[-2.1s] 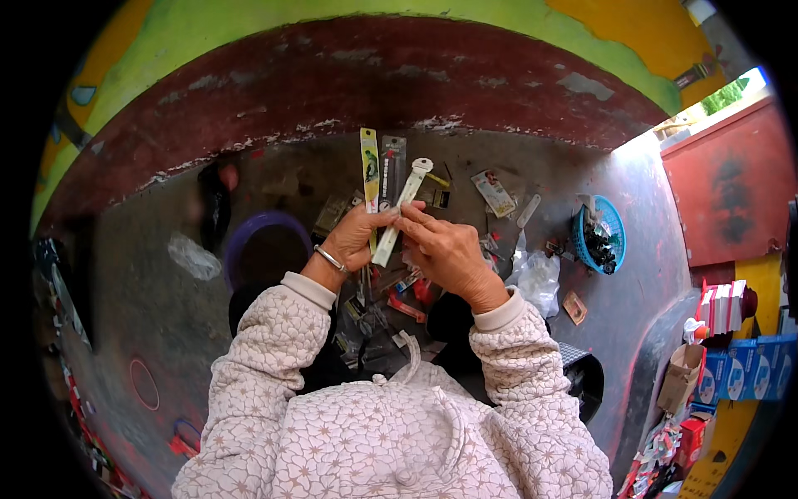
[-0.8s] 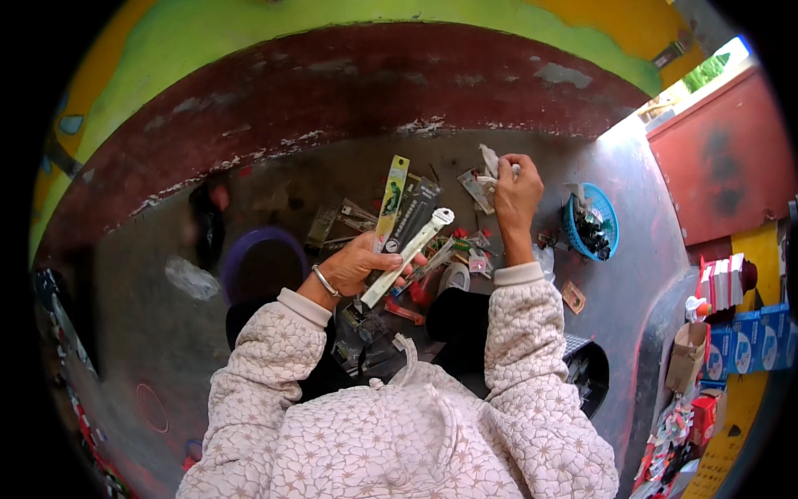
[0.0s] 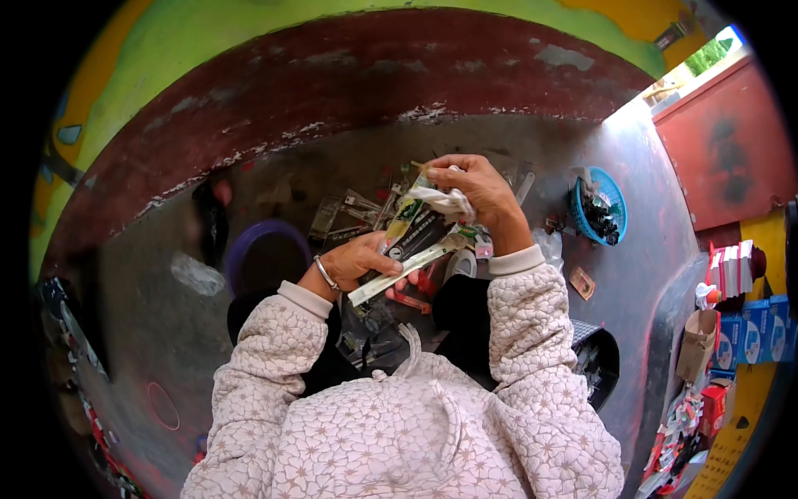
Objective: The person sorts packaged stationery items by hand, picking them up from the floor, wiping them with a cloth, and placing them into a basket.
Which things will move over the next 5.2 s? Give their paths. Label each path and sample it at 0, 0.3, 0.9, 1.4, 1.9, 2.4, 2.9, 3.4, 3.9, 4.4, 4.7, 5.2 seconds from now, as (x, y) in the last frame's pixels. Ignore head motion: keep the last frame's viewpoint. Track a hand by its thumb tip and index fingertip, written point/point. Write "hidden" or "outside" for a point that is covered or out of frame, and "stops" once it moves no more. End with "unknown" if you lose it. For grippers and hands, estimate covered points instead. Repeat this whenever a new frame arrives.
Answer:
yellow-green stationery package: (405, 212) (418, 204) (399, 164) (345, 204) (464, 155) (366, 183) (403, 213) (409, 238) (415, 225) (425, 200) (423, 199) (430, 177)
black stationery package: (421, 232) (419, 221) (350, 196) (330, 179) (342, 195) (343, 182) (377, 177) (389, 194) (382, 189) (384, 196) (388, 196) (383, 190)
slim white stationery package: (405, 267) (407, 257) (367, 211) (349, 179) (364, 199) (377, 193) (391, 187) (401, 219) (406, 213) (411, 202) (410, 205) (406, 209)
white wiping cloth: (446, 202) (475, 180) (448, 202) (407, 237) (492, 194) (407, 246) (448, 182) (484, 174) (439, 224) (436, 224) (437, 230) (404, 202)
left hand: (402, 269)/(419, 253) (404, 256)/(417, 238) (372, 204)/(377, 194) (366, 192)/(367, 184) (361, 192)/(368, 180) (375, 194)/(380, 175) (402, 223)/(410, 203) (400, 254)/(421, 228) (388, 214)/(409, 216) (405, 238)/(400, 228) (407, 231)/(404, 224) (403, 229)/(404, 222)
right hand: (431, 169)/(430, 176) (474, 152)/(471, 158) (452, 182)/(440, 181) (408, 216)/(395, 218) (503, 177)/(484, 167) (410, 220)/(395, 221) (460, 174)/(462, 168) (499, 151)/(499, 152) (435, 185)/(436, 181) (435, 175)/(429, 177) (428, 189)/(423, 187) (415, 195)/(419, 192)

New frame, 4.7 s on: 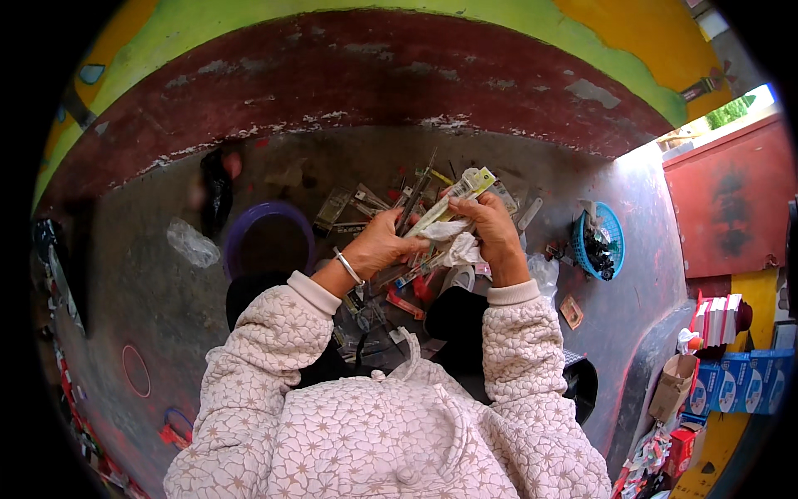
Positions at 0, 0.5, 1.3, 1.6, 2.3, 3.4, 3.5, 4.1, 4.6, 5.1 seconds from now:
yellow-green stationery package: (446, 208) (456, 188) (430, 216) (425, 193) (405, 193) (393, 177) (380, 177) (397, 210) (409, 205) (420, 229)
black stationery package: (413, 200) (408, 192) (397, 186) (383, 183) (379, 172) (369, 168) (357, 170) (352, 155) (384, 168) (403, 180)
slim white stationery package: (433, 212) (428, 215) (421, 221) (414, 197) hidden hidden hidden hidden (398, 188) (414, 200)
white wiping cloth: (454, 241) (430, 208) (465, 183) (450, 218) (420, 260) (401, 232) (394, 237) (429, 292) (434, 289) (460, 228)
left hand: (427, 237)/(424, 230) (422, 234)/(422, 227) (412, 232)/(415, 223) (410, 225)/(408, 216) (394, 194)/(396, 203) (396, 182)/(399, 187) (381, 177)/(385, 185) (382, 175)/(395, 181) (409, 199)/(419, 202) (424, 223)/(429, 218)
right hand: (453, 199)/(447, 197) (442, 203)/(447, 201) (459, 184)/(466, 183) (460, 187)/(452, 188) (402, 220)/(391, 222) (418, 191)/(424, 191) (401, 210)/(411, 205) (405, 242)/(404, 257) (413, 234)/(409, 248) (466, 195)/(462, 206)

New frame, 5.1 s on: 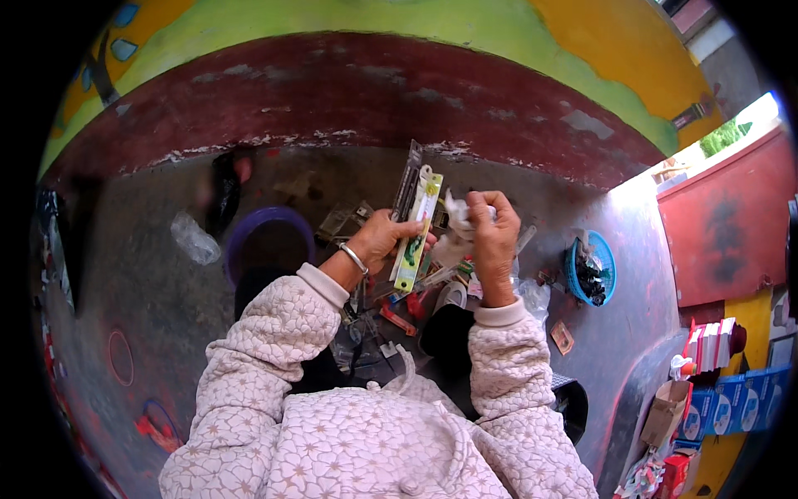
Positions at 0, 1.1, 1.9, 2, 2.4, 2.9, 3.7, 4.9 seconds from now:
yellow-green stationery package: (419, 233) (418, 278) (401, 227) (411, 215) (429, 199) (397, 188) (417, 211) (428, 214)
black stationery package: (407, 187) (455, 211) (421, 232) (418, 236) (421, 236) (408, 228) (422, 247) (441, 234)
slim white stationery package: (415, 206) (433, 253) (415, 202) (419, 198) (434, 184) (393, 171) (420, 183) (435, 190)
white wiping cloth: (456, 231) (493, 234) (459, 248) (454, 251) (446, 249) (459, 227) (479, 215) (497, 227)
left hand: (424, 227)/(428, 224) (429, 270)/(434, 269) (412, 222)/(421, 229) (413, 217)/(421, 227) (426, 220)/(432, 227) (410, 206)/(412, 210) (430, 236)/(428, 233) (419, 223)/(433, 238)
right hand: (463, 201)/(459, 212) (506, 180)/(506, 182) (463, 198)/(463, 202) (456, 199)/(456, 205) (451, 197)/(446, 202) (478, 200)/(476, 194) (492, 190)/(494, 184) (514, 194)/(522, 190)

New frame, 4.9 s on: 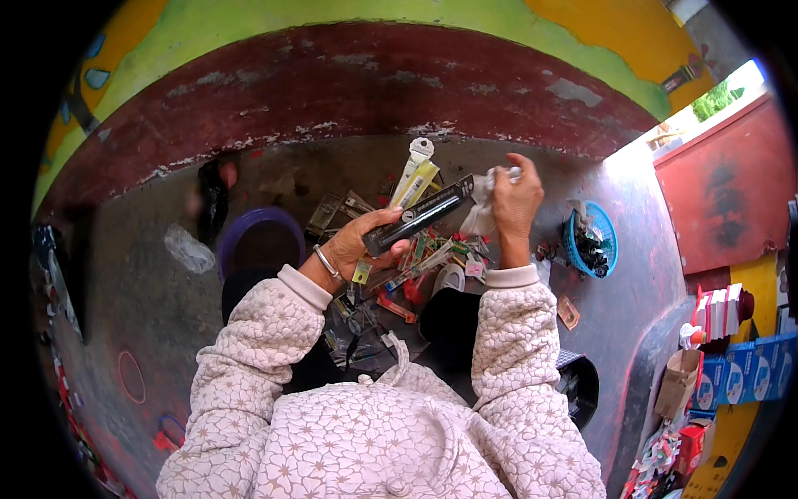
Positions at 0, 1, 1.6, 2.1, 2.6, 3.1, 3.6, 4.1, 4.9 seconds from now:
yellow-green stationery package: (405, 197) (395, 196) (363, 205) (362, 197) (359, 199) (357, 166) (390, 185) (423, 206) (416, 209)
black stationery package: (420, 216) (411, 214) (404, 191) (380, 181) (357, 193) (361, 191) (397, 202) (404, 239) (411, 225)
slim white stationery package: (410, 171) (396, 175) (366, 154) (352, 148) (339, 159) (348, 145) (422, 167) (424, 192) (424, 186)
white wiping cloth: (483, 203) (477, 187) (462, 235) (421, 244) (400, 230) (424, 215) (411, 245) (451, 212) (441, 259)
left hand: (396, 208)/(413, 221) (383, 202)/(408, 220) (362, 184)/(390, 198) (375, 186)/(387, 187) (375, 188)/(371, 195) (389, 191)/(380, 200) (416, 241)/(416, 232) (416, 255)/(416, 252) (410, 262)/(416, 248)
right hand: (497, 167)/(506, 162) (472, 185)/(473, 179) (462, 185)/(466, 187) (429, 190)/(431, 195) (406, 201)/(412, 196) (445, 183)/(451, 184) (408, 203)/(412, 194) (466, 173)/(468, 169) (406, 213)/(421, 189)

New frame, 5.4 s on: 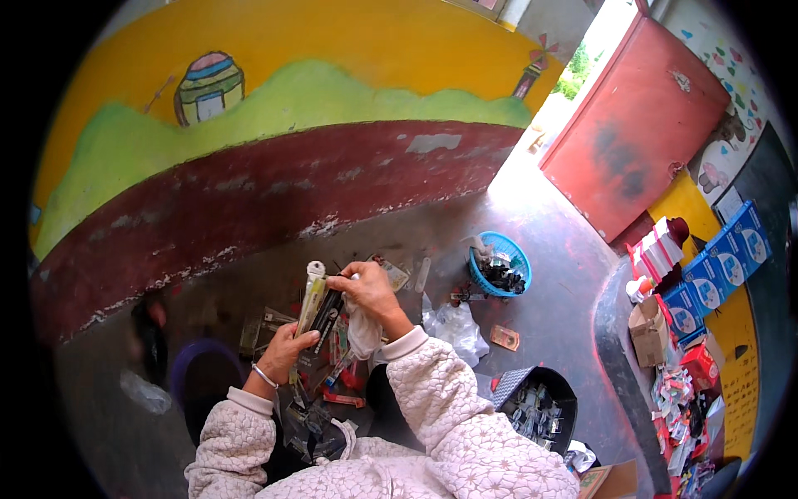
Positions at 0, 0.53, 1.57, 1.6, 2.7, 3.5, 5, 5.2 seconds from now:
yellow-green stationery package: (308, 316) (293, 311) (283, 305) (284, 306) (298, 297) (273, 309) (256, 304) (252, 304)
black stationery package: (324, 319) (317, 313) (306, 303) (303, 297) (332, 309) (306, 308) (277, 318) (274, 318)
slim white stationery package: (309, 289) (291, 277) (275, 279) (275, 277) (296, 268) (266, 282) (241, 280) (236, 280)
white wiping cloth: (363, 328) (334, 268) (324, 308) (316, 310) hidden (342, 321) (293, 332) (303, 369)
left hand: (317, 333)/(320, 334) (310, 327)/(312, 330) (301, 322)/(299, 321) (302, 321)/(301, 319) (314, 330)/(314, 329) (272, 304)/(295, 313) (266, 306)/(281, 309) (264, 303)/(278, 307)
right hand: (332, 282)/(342, 282) (336, 256)/(344, 261) (332, 275)/(331, 272) (319, 292)/(319, 286) (362, 278)/(356, 271) (328, 278)/(324, 281) (276, 330)/(279, 330) (283, 358)/(285, 358)

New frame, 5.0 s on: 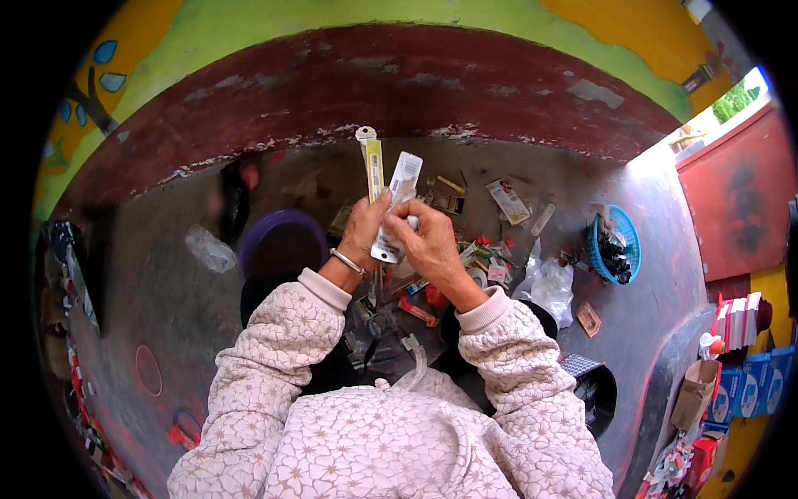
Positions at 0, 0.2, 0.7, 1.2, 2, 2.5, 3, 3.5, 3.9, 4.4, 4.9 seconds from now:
yellow-green stationery package: (375, 183) (371, 182) (413, 164) (406, 192) (434, 200) (433, 201) (419, 193) (422, 208) (413, 210) (425, 219) (423, 218)
black stationery package: (397, 206) (394, 204) (413, 227) (419, 216) (450, 213) (434, 223) (424, 222) (437, 224) (451, 232) (446, 240) (434, 238)
slim white stationery package: (367, 152) (360, 151) (416, 143) (413, 155) (448, 176) (441, 167) (428, 161) (432, 159) (417, 163) (435, 172) (434, 167)
white wiping cloth: (411, 227) (407, 273) (413, 191) (467, 231) (462, 256) (445, 252) (464, 243) (463, 244) (478, 247) (470, 247) (462, 238)
left hand: (388, 188)/(403, 197) (386, 184)/(401, 194) (414, 217)/(425, 209) (412, 226)/(424, 213) (436, 234)/(440, 229) (439, 228)/(449, 219) (424, 211)/(445, 215) (422, 202)/(445, 215) (419, 197)/(437, 215) (426, 208)/(436, 229) (423, 204)/(445, 228)
right hand: (393, 219)/(396, 220) (390, 253)/(391, 254) (420, 208)/(422, 203) (479, 174)/(472, 190) (444, 193)/(447, 209) (450, 172)/(462, 182) (471, 174)/(459, 192) (453, 189)/(446, 191) (462, 194)/(457, 195) (455, 188)/(450, 184) (455, 181)/(452, 171)

